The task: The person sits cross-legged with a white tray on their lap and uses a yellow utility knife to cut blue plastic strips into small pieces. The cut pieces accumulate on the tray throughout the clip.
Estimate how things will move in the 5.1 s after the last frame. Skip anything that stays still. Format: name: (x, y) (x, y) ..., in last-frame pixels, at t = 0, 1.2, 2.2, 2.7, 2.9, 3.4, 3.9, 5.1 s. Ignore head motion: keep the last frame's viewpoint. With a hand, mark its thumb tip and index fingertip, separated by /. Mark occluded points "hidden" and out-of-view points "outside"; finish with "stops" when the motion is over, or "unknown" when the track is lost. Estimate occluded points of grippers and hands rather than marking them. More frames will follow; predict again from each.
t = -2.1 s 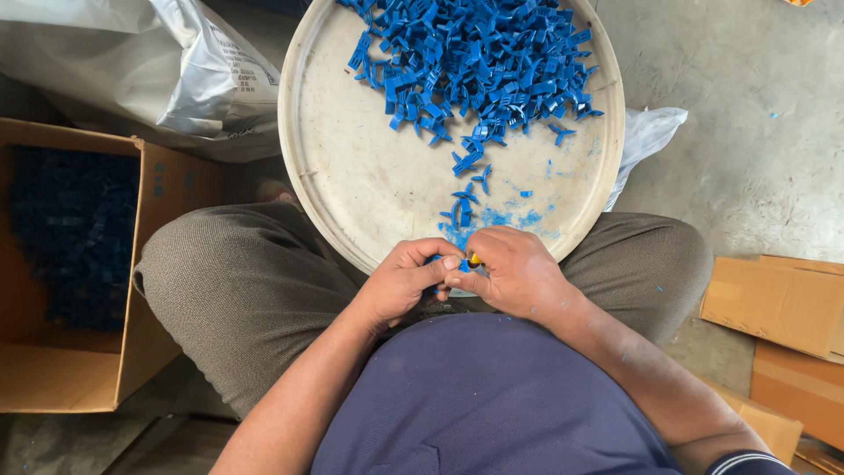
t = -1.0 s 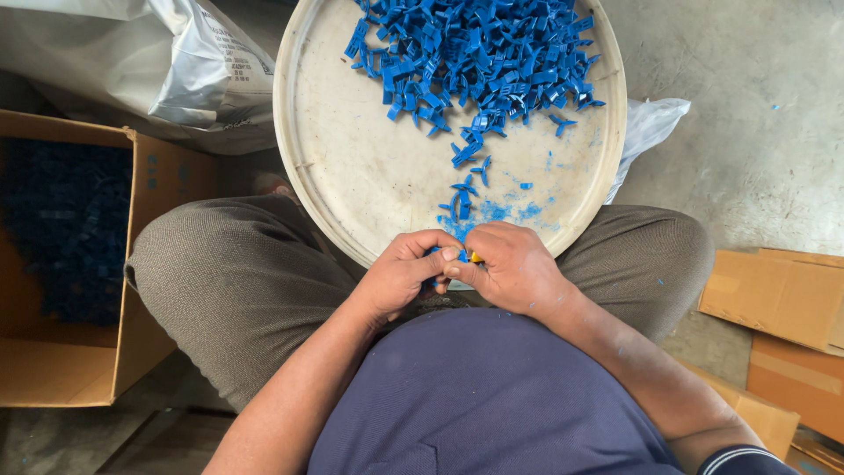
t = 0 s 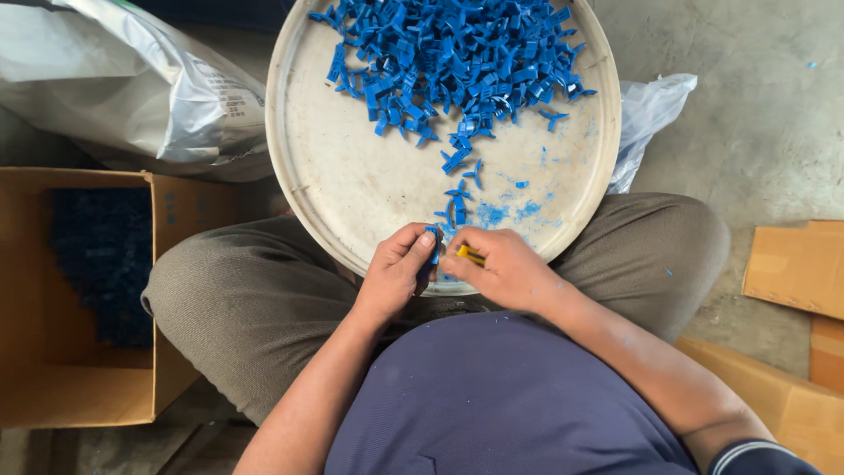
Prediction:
yellow utility knife: (470, 255) (471, 258) (483, 237) (463, 243) (461, 246) (465, 264) (507, 234) (470, 260)
blue plastic clip: (435, 243) (453, 253) (440, 247) (448, 241) (449, 245) (446, 247) (446, 241) (441, 247)
left hand: (431, 238)/(444, 239) (442, 251)/(451, 255) (427, 240)/(440, 229) (439, 245)/(445, 238) stops
right hand: (444, 267)/(457, 260) (439, 273)/(473, 260) (456, 244)/(464, 239) (437, 274)/(461, 238) (436, 272)/(468, 246) (438, 281)/(467, 263) (442, 270)/(466, 239) (442, 274)/(449, 240)

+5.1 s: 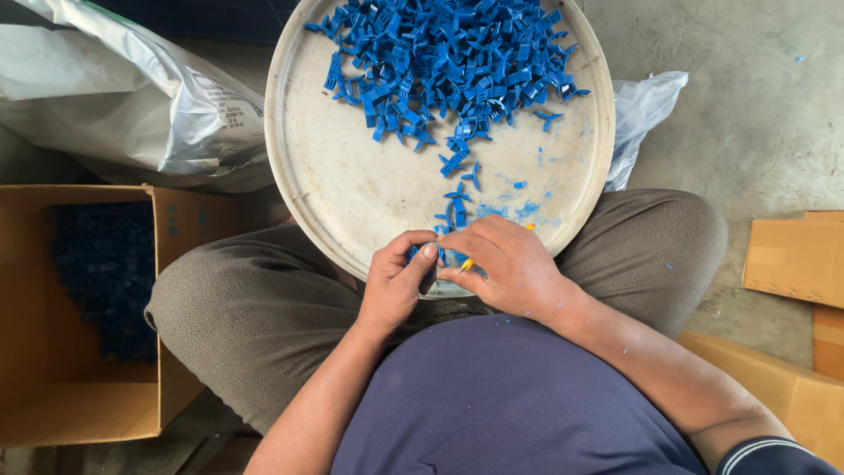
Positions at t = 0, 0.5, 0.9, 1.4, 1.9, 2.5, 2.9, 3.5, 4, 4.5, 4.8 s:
yellow utility knife: (470, 264) (469, 259) (462, 207) (473, 210) (471, 247) (470, 258) (470, 256) (471, 266) (487, 237) (462, 247) (463, 256)
blue plastic clip: (440, 251) (436, 280) hidden hidden hidden hidden hidden hidden hidden hidden hidden
blue plastic clip: (447, 215) (447, 215) (447, 215) (432, 226) (440, 240) (456, 261) (457, 265) (455, 266) (448, 249) stops
bunch of blue plastic clips: (414, 255) (423, 270) (397, 261) (400, 269) (407, 263) (412, 266) (414, 268) (415, 269) (418, 271) (408, 264) (410, 264)
left hand: (433, 249)/(441, 243) (412, 236)/(436, 239) (386, 223)/(411, 232) (409, 234)/(414, 236) (434, 245)/(445, 247) (446, 261)/(451, 268) (447, 262)/(452, 270) (445, 264)/(453, 269) (429, 245)/(441, 242) (439, 251)/(443, 246) (441, 251)/(443, 246)
right hand: (442, 278)/(448, 244) (441, 266)/(448, 266) (455, 212)/(450, 201) (445, 224)/(439, 217) (441, 263)/(452, 249) (443, 284)/(477, 260) (442, 288)/(478, 261) (440, 288)/(474, 268) (457, 244)/(460, 241) (436, 283)/(464, 248) (438, 279)/(471, 261)

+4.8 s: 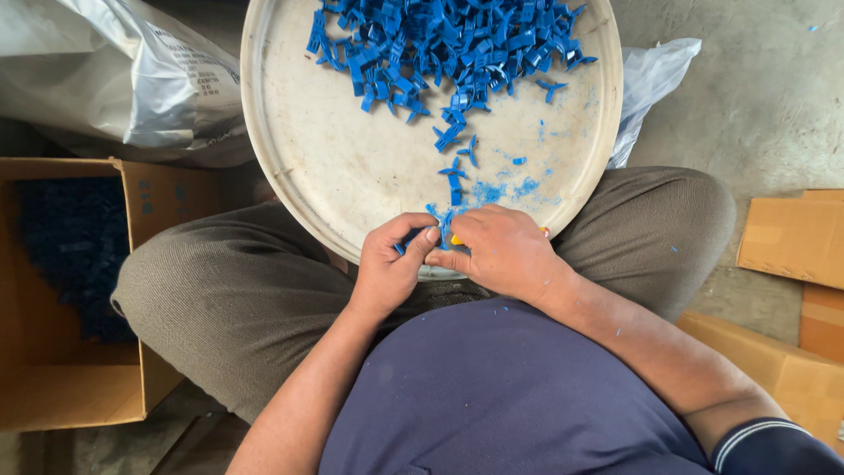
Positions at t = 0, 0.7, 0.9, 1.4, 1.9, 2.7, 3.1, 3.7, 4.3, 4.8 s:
yellow utility knife: (459, 239) (503, 220) (501, 222) (509, 220) (463, 249) (474, 220) (500, 223) (501, 226) (472, 232) (465, 237)
blue plastic clip: (443, 228) (442, 227) (441, 226) (441, 225) (436, 233) (442, 237) (437, 234) (438, 233) (451, 236) (451, 246)
left hand: (436, 233)/(437, 228) (433, 232)/(431, 226) (435, 231)/(432, 226) (433, 231)/(430, 225) (430, 229)/(434, 226) (442, 239)/(450, 234) (435, 234)/(442, 235) (435, 234)/(441, 235) (438, 238)/(446, 242) (443, 247)/(451, 247)
right hand: (431, 263)/(467, 244) (438, 261)/(462, 229) (439, 260)/(464, 231) (443, 253)/(466, 237) (438, 263)/(436, 224) (443, 225)/(453, 224) (433, 269)/(459, 217) (434, 272)/(459, 224) (442, 255)/(452, 227) (435, 271)/(460, 238)

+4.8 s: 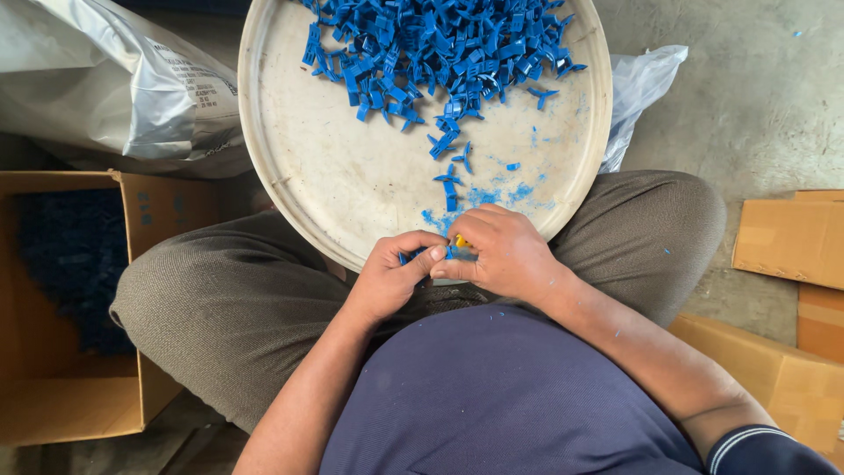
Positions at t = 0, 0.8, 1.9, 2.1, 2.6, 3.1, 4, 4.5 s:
yellow utility knife: (463, 241) (460, 248) (481, 205) (485, 221) (467, 231) (463, 242) (477, 229) (468, 239)
blue plastic clip: (451, 199) (451, 199) (442, 218) (439, 234) (452, 243) (450, 251) (435, 233) (443, 239)
left hand: (441, 251)/(450, 252) (440, 248)/(450, 252) (408, 229)/(394, 249) (416, 230)/(425, 234) (439, 246)/(446, 244) (441, 251)/(452, 251) (438, 247)/(434, 230) (435, 240)/(444, 242)
right hand: (434, 275)/(459, 242) (432, 273)/(469, 251) (456, 218)/(457, 209) (456, 235)/(454, 226) (437, 265)/(460, 233) (436, 268)/(471, 246) (453, 236)/(462, 240) (440, 267)/(460, 243)

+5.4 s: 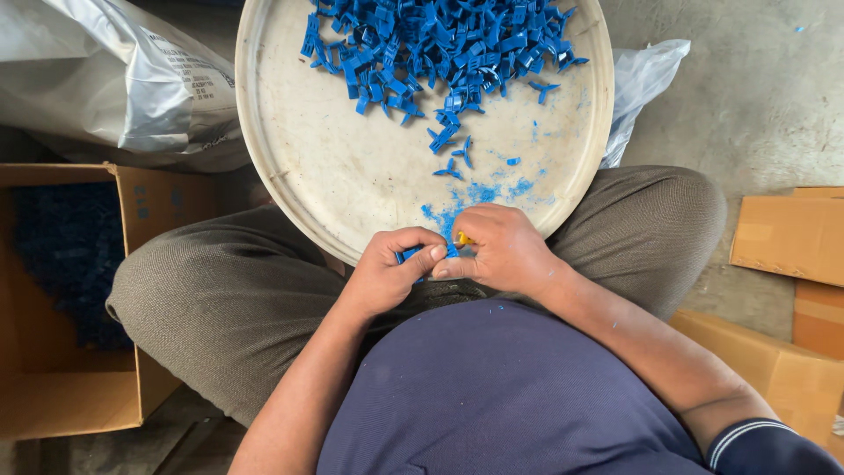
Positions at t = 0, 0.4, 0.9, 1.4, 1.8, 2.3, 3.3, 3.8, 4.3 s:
yellow utility knife: (463, 239) (462, 249) (470, 234) (462, 227) (454, 235) (456, 248) (497, 220) (500, 217) (491, 231)
blue plastic clip: (450, 251) (452, 257) (441, 237) (434, 227) (440, 230) (440, 233) (439, 225) (440, 225) (431, 225)
bunch of blue plastic clips: (410, 259) (411, 260) (405, 255) (399, 251) (399, 248) (400, 246) (399, 251) (400, 250) (393, 248)
left hand: (440, 251)/(445, 254) (442, 255)/(449, 258) (428, 235)/(436, 237) (424, 231)/(431, 225) (431, 236)/(434, 229) (431, 235)/(433, 229) (432, 233)/(431, 225) (431, 232)/(431, 225) (425, 231)/(429, 224)
right hand: (435, 278)/(471, 247) (434, 283)/(469, 253) (443, 244)/(454, 239) (436, 258)/(450, 223) (427, 264)/(458, 235) (428, 267)/(463, 252) (438, 259)/(461, 232) (440, 256)/(462, 236) (436, 261)/(443, 225)

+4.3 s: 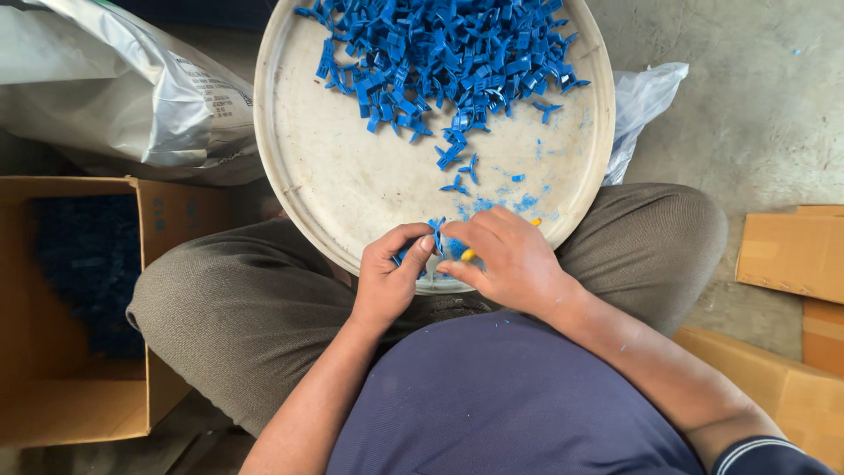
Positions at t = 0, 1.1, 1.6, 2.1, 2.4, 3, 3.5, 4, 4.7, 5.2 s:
yellow utility knife: (496, 241) (486, 199) (541, 192) (521, 204) (489, 237) (467, 258) (464, 262) (462, 260) (462, 269) (477, 248)
blue plastic clip: (437, 236) (379, 233) hidden hidden hidden hidden hidden hidden hidden hidden
blue plastic clip: (456, 186) (438, 190) (505, 213) (474, 222) (450, 248) (453, 267) (452, 269) (449, 271) (447, 266) (439, 245)
bunch of blue plastic clips: (400, 259) (387, 257) outside hidden hidden hidden hidden hidden hidden hidden
left hand: (431, 242)/(435, 235) (391, 237)/(389, 223) outside (408, 243)/(386, 209) (449, 256)/(451, 246) (440, 263)/(448, 270) (438, 262)/(446, 269) (436, 264)/(447, 272) (431, 259)/(442, 265) (426, 250)/(433, 250)
right hand: (442, 271)/(448, 236) (449, 207)/(444, 189) (506, 195)/(510, 187) (493, 216)/(496, 208) (465, 246)/(469, 249) (441, 287)/(469, 258) (437, 288)/(470, 264) (437, 292)/(472, 265) (434, 283)/(465, 268) (454, 252)/(451, 246)

